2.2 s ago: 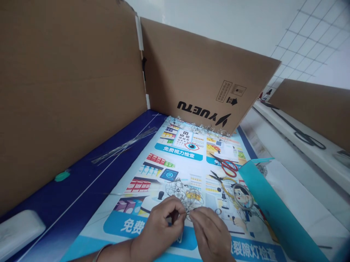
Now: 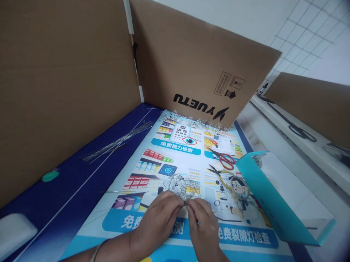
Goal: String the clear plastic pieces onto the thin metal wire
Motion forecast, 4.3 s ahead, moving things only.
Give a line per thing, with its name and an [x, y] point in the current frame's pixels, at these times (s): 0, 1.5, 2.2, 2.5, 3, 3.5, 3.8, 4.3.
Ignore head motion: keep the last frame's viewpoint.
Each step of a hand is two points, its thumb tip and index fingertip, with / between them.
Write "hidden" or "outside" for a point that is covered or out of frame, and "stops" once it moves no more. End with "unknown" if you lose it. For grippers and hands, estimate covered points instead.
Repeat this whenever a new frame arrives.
left hand: [178, 205]/[184, 206] [178, 215]/[184, 214] [175, 217]/[182, 215] [177, 214]/[183, 211] [179, 212]/[183, 210] [178, 212]/[179, 215] [179, 213]/[177, 219] [176, 213]/[178, 220]
right hand: [192, 207]/[187, 201] [187, 212]/[185, 213] [186, 211]/[186, 216] [185, 210]/[185, 215] [184, 212]/[184, 213] [186, 213]/[182, 211] [187, 213]/[181, 209] [190, 214]/[183, 214]

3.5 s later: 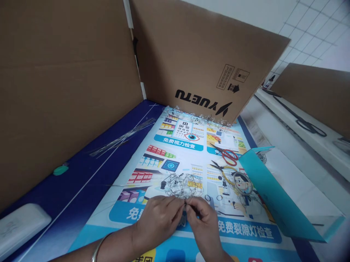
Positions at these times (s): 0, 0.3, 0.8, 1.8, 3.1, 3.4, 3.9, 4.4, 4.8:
thin wire strung with clear plastic pieces: [184, 186] [184, 186] [184, 187] [188, 195] [188, 191] [185, 192] [188, 192] [190, 195] [190, 196]
left hand: [181, 206]/[181, 209] [181, 206]/[179, 213] [178, 207]/[180, 213] [178, 196]/[178, 197] [182, 209]/[186, 214] [183, 209]/[187, 215] [188, 216]/[190, 222] [186, 200]/[186, 207] [184, 195]/[184, 204]
right hand: [189, 207]/[185, 204] [189, 206]/[183, 203] [193, 208]/[185, 207] [212, 206]/[211, 208] [196, 219]/[197, 222] [197, 214]/[195, 216] [199, 208]/[199, 212] [199, 210]/[199, 213] [198, 211]/[197, 215]

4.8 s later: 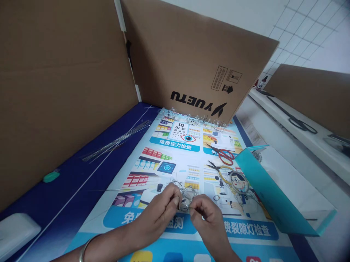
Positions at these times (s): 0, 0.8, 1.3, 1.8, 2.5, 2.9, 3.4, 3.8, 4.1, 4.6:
thin wire strung with clear plastic pieces: [185, 196] [184, 196] [177, 191] [175, 190] [175, 193] [175, 191] [179, 193] [177, 206] [177, 237] [170, 224]
left hand: [179, 196]/[179, 206] [175, 190]/[174, 200] [186, 208]/[189, 210] [184, 211]/[190, 188] [180, 216]/[191, 207] [178, 216]/[183, 219] [173, 212]/[174, 216] [181, 214]/[179, 214] [180, 217]/[179, 218] [178, 206]/[173, 199]
right hand: [194, 211]/[193, 215] [194, 210]/[195, 214] [192, 216]/[190, 218] [188, 222]/[183, 223] [192, 219]/[191, 225] [189, 220]/[184, 219] [193, 213]/[187, 217] [190, 217]/[184, 212] [182, 220]/[180, 222] [176, 212]/[174, 221]

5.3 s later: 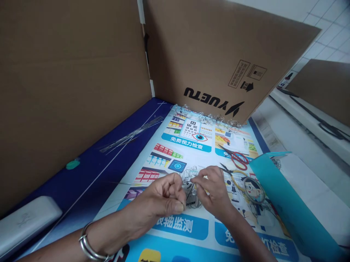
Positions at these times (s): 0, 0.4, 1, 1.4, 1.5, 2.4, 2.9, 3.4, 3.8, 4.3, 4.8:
thin wire strung with clear plastic pieces: [189, 185] [190, 185] [182, 193] [182, 194] [185, 194] [191, 191] [188, 192] [186, 187] [189, 186] stops
left hand: [187, 208]/[175, 193] [194, 245]/[182, 218] [196, 246]/[188, 243] [198, 256]/[189, 260] [197, 254]/[188, 256] [179, 193]/[180, 187] [176, 194]/[177, 195] [172, 191]/[171, 192] [172, 190]/[170, 191] [172, 191]/[171, 192] [171, 187]/[173, 186]
right hand: [200, 184]/[191, 182] [199, 186]/[191, 183] [193, 217]/[184, 210] [196, 224]/[185, 213] [198, 223]/[186, 212] [199, 227]/[189, 211] [192, 230]/[183, 216] [209, 212]/[202, 208] [212, 203]/[209, 199] [200, 195]/[205, 187] [202, 201]/[198, 201]

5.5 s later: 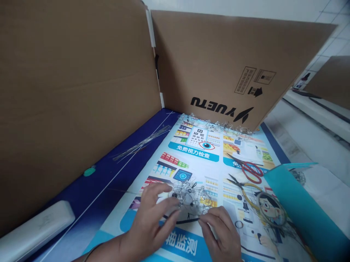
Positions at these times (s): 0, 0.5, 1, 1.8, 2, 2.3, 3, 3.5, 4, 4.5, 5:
thin wire strung with clear plastic pieces: [191, 199] [193, 202] [195, 202] [199, 203] [197, 200] [201, 201] [204, 191] [202, 189] [197, 184] [197, 184] [198, 188]
small clear plastic piece: [239, 224] [239, 224] [239, 224] [239, 224] [239, 224] [239, 224] [232, 224] [226, 223] [198, 198] [202, 198] [202, 203]
left hand: [173, 207]/[178, 200] [181, 207]/[184, 209] [182, 213]/[192, 212] [186, 210]/[190, 207] [188, 213]/[194, 211] [200, 222]/[203, 223] [196, 195]/[191, 193] [194, 194]/[193, 196] [192, 193]/[195, 197] [195, 203]/[201, 208] [194, 210]/[201, 216]
right hand: [205, 222]/[202, 222] [205, 226]/[200, 226] [207, 225]/[207, 218] [213, 221]/[207, 213] [210, 222]/[204, 218] [213, 222]/[206, 221] [246, 231]/[240, 225] [235, 224]/[231, 225] [205, 203]/[200, 197] [209, 204]/[200, 196] [210, 206]/[201, 201]

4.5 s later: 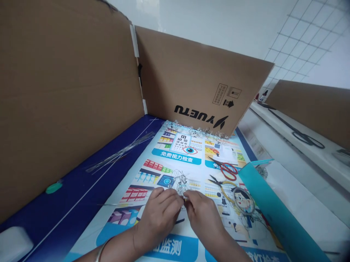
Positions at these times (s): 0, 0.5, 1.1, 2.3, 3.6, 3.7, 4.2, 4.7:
thin wire strung with clear plastic pieces: [180, 185] [181, 188] [183, 188] [184, 188] [186, 186] [189, 188] [189, 193] [187, 189]
left hand: [177, 201]/[184, 205] [177, 208]/[184, 212] [176, 206]/[186, 207] [175, 204]/[181, 213] [178, 200]/[189, 203] [181, 196]/[189, 198] [179, 197]/[192, 193] [178, 196]/[191, 193]
right hand: [191, 202]/[182, 196] [192, 203]/[184, 200] [191, 203]/[184, 206] [192, 203]/[184, 196] [189, 204]/[187, 208] [190, 203]/[187, 207] [195, 198]/[190, 200] [193, 198]/[189, 196]

